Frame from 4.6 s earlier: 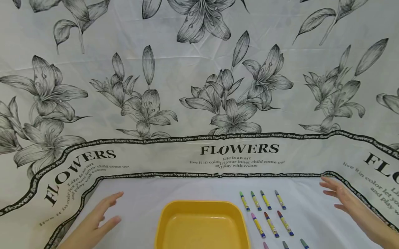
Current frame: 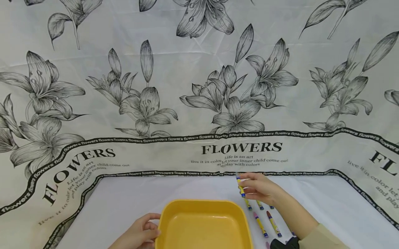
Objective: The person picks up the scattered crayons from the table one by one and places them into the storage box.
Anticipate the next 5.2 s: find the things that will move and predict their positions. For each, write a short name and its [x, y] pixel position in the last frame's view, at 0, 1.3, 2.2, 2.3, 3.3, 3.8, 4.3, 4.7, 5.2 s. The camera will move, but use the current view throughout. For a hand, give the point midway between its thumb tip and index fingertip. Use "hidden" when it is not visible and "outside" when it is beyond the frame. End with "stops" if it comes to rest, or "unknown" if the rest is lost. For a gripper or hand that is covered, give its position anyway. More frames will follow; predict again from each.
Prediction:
blue crayon with yellow wrapper: [241, 186] [196, 206] [178, 227] [177, 231] [172, 240] stops
right hand: [243, 180] [199, 201] [181, 221] [181, 226] [180, 233] [186, 224] [194, 211] [204, 199] [220, 191]

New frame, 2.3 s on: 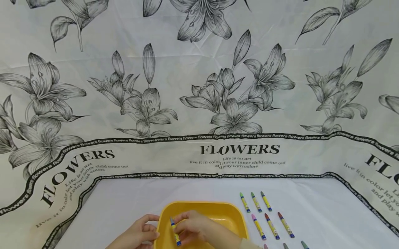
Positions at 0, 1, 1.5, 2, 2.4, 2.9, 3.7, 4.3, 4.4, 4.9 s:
blue crayon with yellow wrapper: [175, 232] [170, 242] stops
right hand: [179, 227] [178, 235] [184, 226] [192, 212] [202, 200] [218, 193] [244, 187] [259, 187] [261, 187] [269, 189]

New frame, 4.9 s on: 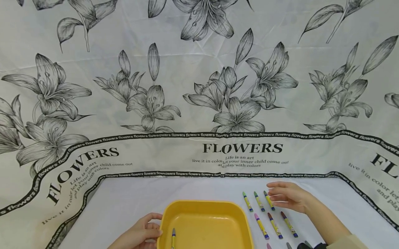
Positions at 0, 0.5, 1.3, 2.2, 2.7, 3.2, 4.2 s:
dark green crayon with yellow wrapper: [269, 201] [269, 201] [269, 201] [269, 200] [270, 200] [271, 197] [259, 193]
right hand: [272, 188] [275, 189] [273, 193] [273, 196] [273, 198] [274, 195] [264, 190]

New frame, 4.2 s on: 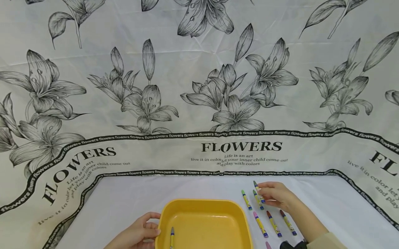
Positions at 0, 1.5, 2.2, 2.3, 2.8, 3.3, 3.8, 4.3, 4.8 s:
dark green crayon with yellow wrapper: [259, 192] [236, 199] [221, 211] [219, 215] [207, 229] [200, 234] [180, 242] stops
right hand: [263, 189] [238, 195] [223, 207] [221, 210] [211, 226] [204, 232] [201, 232] [203, 228] [210, 219]

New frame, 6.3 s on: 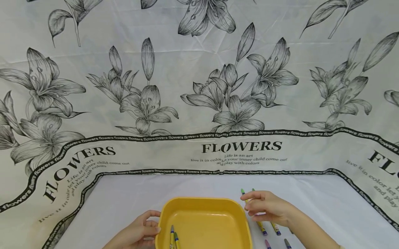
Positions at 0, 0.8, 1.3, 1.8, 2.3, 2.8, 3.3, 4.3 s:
dark red crayon with yellow wrapper: [287, 221] [287, 221] [287, 221] [287, 221] [285, 221] [285, 222] [282, 219] [264, 206]
right hand: [248, 201] [274, 201] [291, 204] [292, 213] [288, 215] [285, 215] [282, 213] [263, 199]

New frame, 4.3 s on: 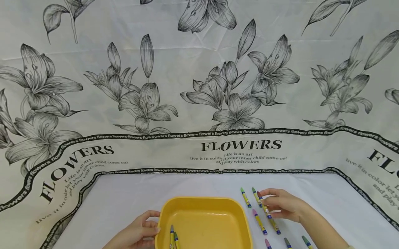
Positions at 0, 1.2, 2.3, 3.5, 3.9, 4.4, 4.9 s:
dark red crayon with yellow wrapper: [264, 205] [238, 206] [213, 223] [196, 233] [188, 238] stops
right hand: [263, 199] [238, 198] [214, 214] [198, 228] [197, 228] [202, 221] [213, 207]

